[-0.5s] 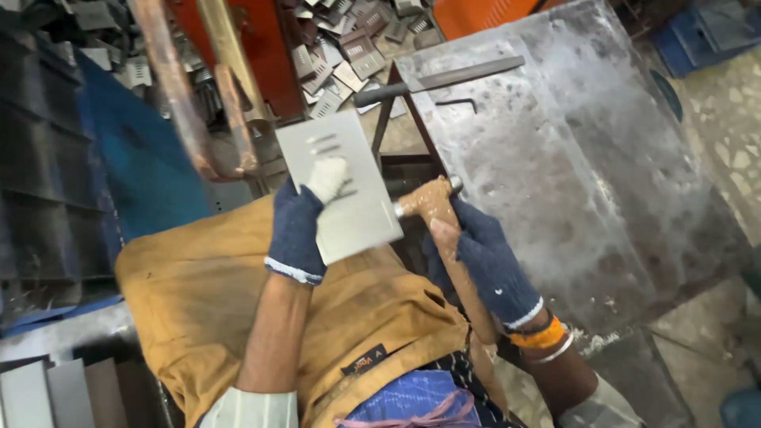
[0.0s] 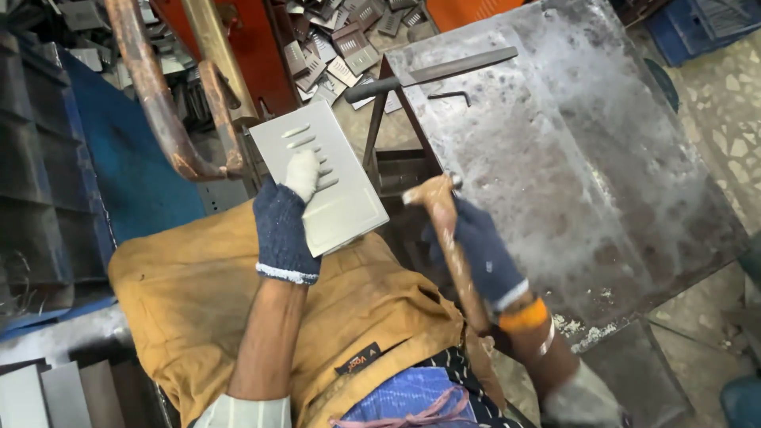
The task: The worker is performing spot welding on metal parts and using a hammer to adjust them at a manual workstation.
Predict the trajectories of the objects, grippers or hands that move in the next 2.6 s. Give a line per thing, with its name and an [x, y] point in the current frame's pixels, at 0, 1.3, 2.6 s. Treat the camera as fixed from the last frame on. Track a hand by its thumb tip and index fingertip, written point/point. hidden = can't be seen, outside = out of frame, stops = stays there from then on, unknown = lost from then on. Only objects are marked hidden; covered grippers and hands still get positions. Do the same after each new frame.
grey sheet-metal housing with vented end panel: [319, 178] [267, 116] [262, 115]
hammer with brown handle: [448, 235] [372, 184] [372, 184]
left hand: [309, 158]/[316, 152] [197, 215]/[146, 142] [199, 208]/[152, 133]
right hand: [436, 210]/[419, 204] [192, 145]/[242, 161] [193, 143]/[238, 158]

